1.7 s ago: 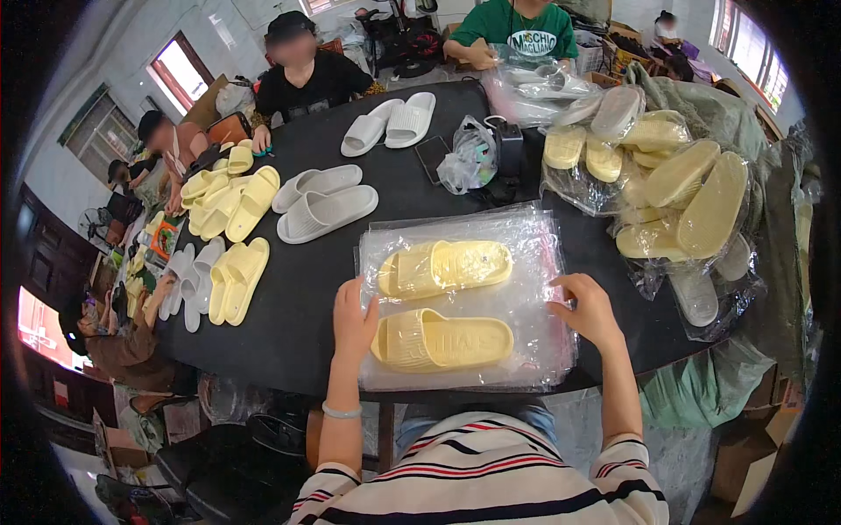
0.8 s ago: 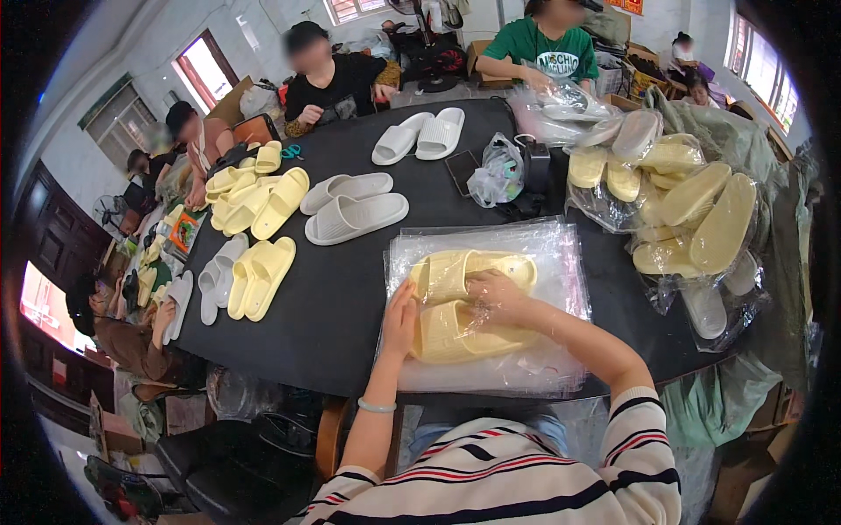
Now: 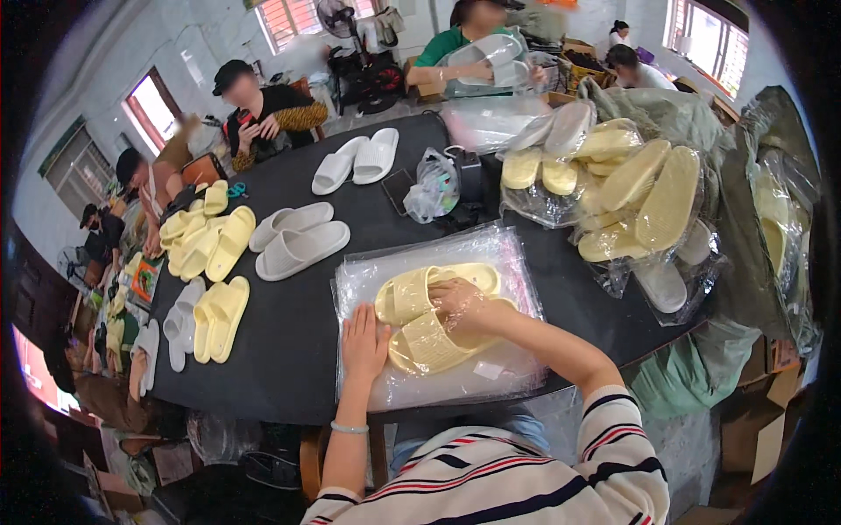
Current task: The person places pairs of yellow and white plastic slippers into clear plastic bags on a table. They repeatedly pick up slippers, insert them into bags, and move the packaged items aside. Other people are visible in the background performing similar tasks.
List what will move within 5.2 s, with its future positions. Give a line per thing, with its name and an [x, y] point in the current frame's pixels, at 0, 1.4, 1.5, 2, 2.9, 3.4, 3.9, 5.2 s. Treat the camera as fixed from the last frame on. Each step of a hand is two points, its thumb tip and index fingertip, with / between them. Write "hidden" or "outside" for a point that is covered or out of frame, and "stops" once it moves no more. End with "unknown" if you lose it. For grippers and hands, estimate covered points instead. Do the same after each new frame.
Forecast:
pair of yellow slippers: [440, 316] [466, 318] [465, 318] [463, 314] [464, 317] [299, 337] [282, 334] [219, 319]
left hand: [388, 329]/[370, 306] [394, 332]/[371, 305] [388, 312]/[367, 286] [383, 296]/[358, 273] [454, 313]/[454, 309] [282, 344]/[282, 333] [320, 362]/[294, 342] [344, 308]/[326, 299]
right hand: [443, 322]/[432, 304] [463, 314]/[467, 303] [461, 313]/[466, 303] [457, 312]/[463, 303] [507, 267]/[499, 273] [499, 281]/[493, 277] [504, 282]/[498, 275] [526, 256]/[529, 239]

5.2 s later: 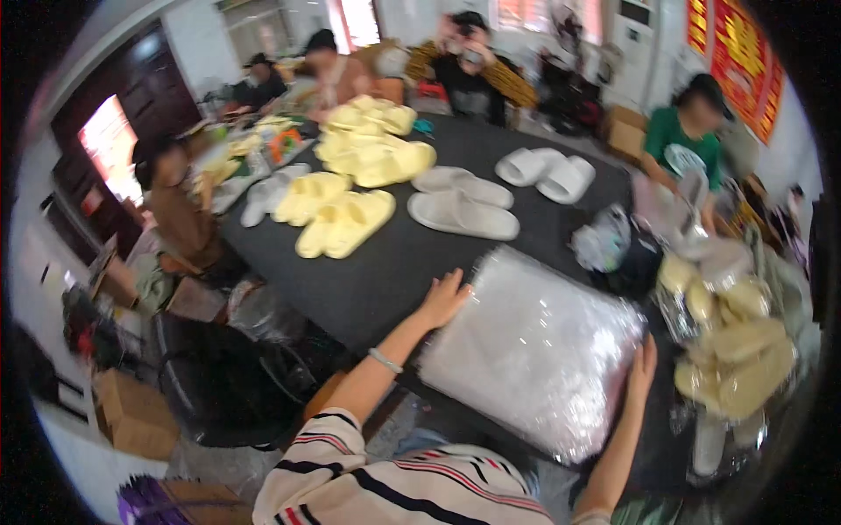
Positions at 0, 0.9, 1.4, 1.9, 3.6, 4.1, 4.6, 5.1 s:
pair of yellow slippers: [686, 285] [686, 285] [695, 294] [678, 368] [566, 368] [560, 360] [551, 358] [545, 332]
left hand: [470, 289]/[456, 270] [473, 322]/[469, 286] unknown
right hand: [635, 348]/[645, 335] [650, 339]/[676, 319] [735, 293]/[732, 291] [812, 258]/[804, 244] [618, 386]/[624, 345] [572, 384]/[561, 359] [547, 373]/[536, 351] [593, 316]/[560, 314]

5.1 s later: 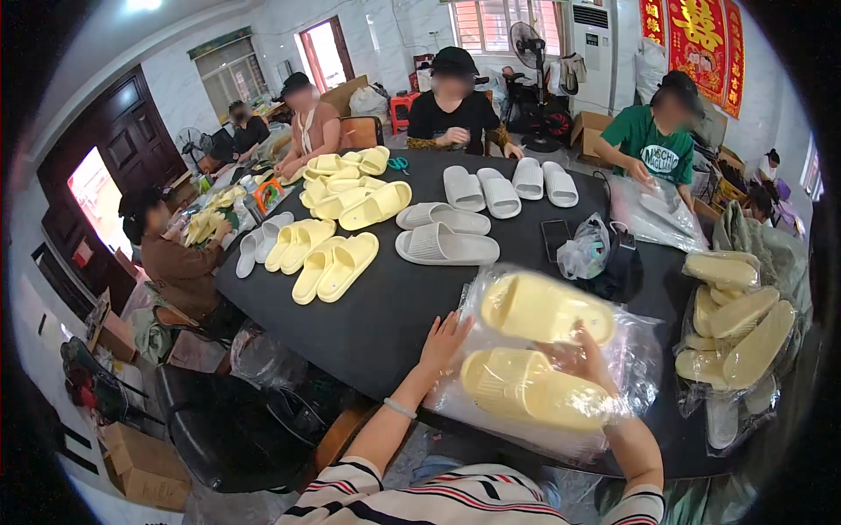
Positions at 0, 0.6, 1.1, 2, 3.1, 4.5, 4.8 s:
pair of yellow slippers: [541, 348] [539, 366] [539, 359] [577, 376] [558, 387] [516, 349] [519, 352]
left hand: [475, 358]/[473, 318] [475, 352]/[470, 319] [458, 345]/[447, 347] [492, 346]/[490, 318] [492, 340]/[485, 312] [458, 314]/[462, 303] [478, 330]/[475, 311]
right hand: [585, 325]/[553, 329] [575, 407]/[567, 387] [535, 373]/[540, 341] [574, 379]/[586, 378] [552, 387]/[560, 380] [552, 358]/[552, 346] [574, 369]/[581, 348]

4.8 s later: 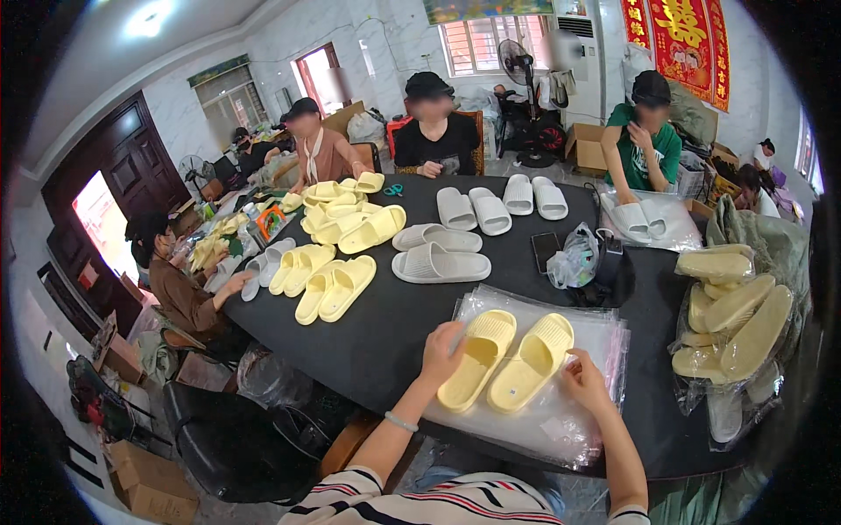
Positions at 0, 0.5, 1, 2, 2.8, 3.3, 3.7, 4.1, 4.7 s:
pair of yellow slippers: [506, 360] [505, 357] [430, 332] [366, 311] [330, 296] stops
pair of yellow slippers: [749, 320] [749, 320] [749, 320] [749, 320] [749, 320] [749, 320] [749, 320] [749, 316] [571, 316]
left hand: [467, 342]/[464, 324] [511, 375]/[512, 350] [442, 337]/[439, 323] [369, 346]/[360, 329] [407, 329]/[390, 303] [467, 362]/[460, 332] unknown
right hand: [564, 373]/[570, 353] [562, 378]/[567, 357] [563, 378]/[563, 371] [568, 378]/[567, 374] [557, 382]/[558, 373] [592, 405]/[607, 372] [745, 353]/[779, 355] [759, 323]/[790, 321] [616, 316]/[627, 275]

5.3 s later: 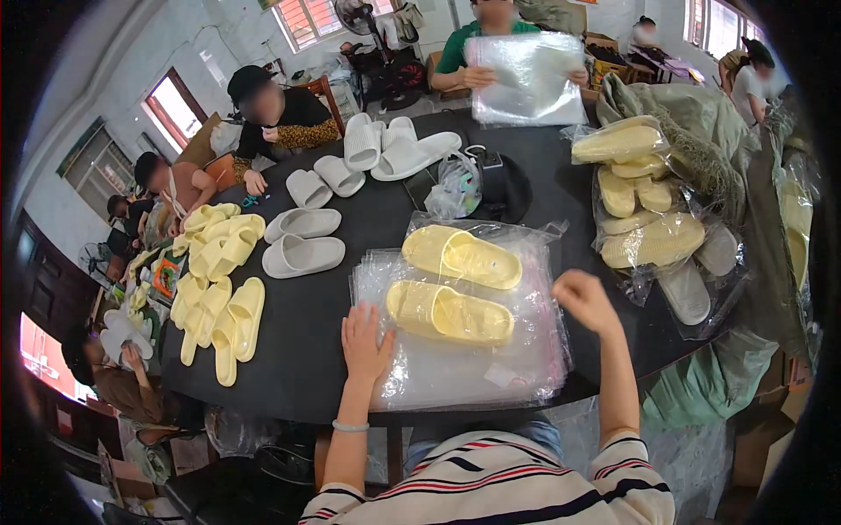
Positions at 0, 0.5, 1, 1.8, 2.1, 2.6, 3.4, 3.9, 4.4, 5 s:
pair of yellow slippers: [456, 285] [466, 291] [477, 292] [449, 324] [451, 323] [568, 299] [459, 323] [462, 323] [467, 321] [333, 333]
left hand: [391, 333]/[373, 307] [389, 334]/[383, 313] [391, 332]/[390, 314] [377, 325]/[366, 302] [396, 327]/[382, 304] [405, 336]/[385, 309] [391, 334]/[380, 312] [390, 291]/[382, 270] [446, 325]/[446, 306] [320, 326]/[323, 320]
right hand: [555, 288]/[556, 287] [565, 323]/[542, 340] [542, 326]/[535, 308] [453, 327]/[435, 319] [451, 326]/[435, 320] [581, 308]/[575, 293] [473, 327]/[475, 310] [502, 317]/[501, 309] [519, 294]/[516, 279] [520, 297]/[515, 286]

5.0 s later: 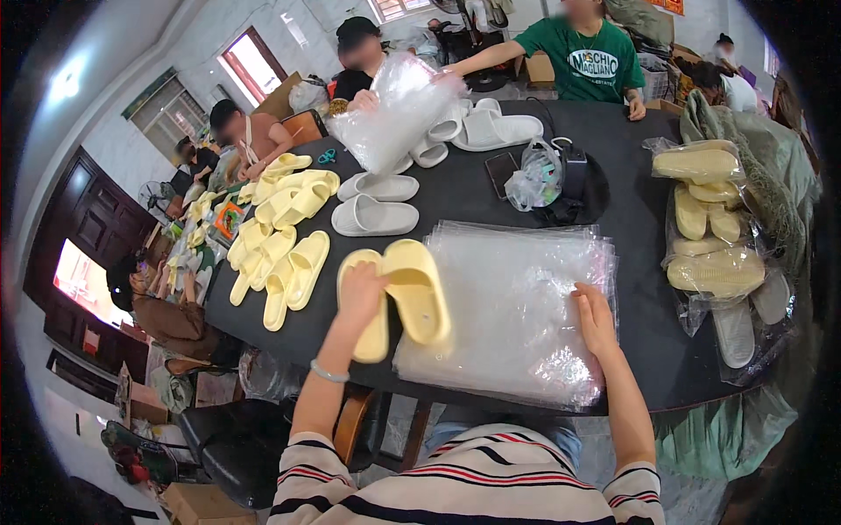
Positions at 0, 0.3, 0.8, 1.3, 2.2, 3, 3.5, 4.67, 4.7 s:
pair of yellow slippers: [393, 297] [358, 285] [348, 283] [330, 278] [309, 271] stops
bagged pair of yellow slippers: [715, 272] [715, 272] [715, 272] [715, 272] [715, 272] [715, 272] [715, 272] [713, 257] [706, 247]
left hand: [382, 287]/[386, 282] [360, 290]/[356, 272] [375, 317]/[363, 296] [350, 305]/[334, 292] [433, 296]/[420, 276] [441, 313]/[432, 283] stops
right hand: [583, 298]/[581, 286] [582, 300]/[580, 291] [583, 301]/[580, 295] [582, 303]/[579, 298] [616, 291]/[628, 269] [585, 322]/[603, 290] [547, 378]/[545, 342] [702, 301]/[734, 288] [681, 309]/[715, 290]

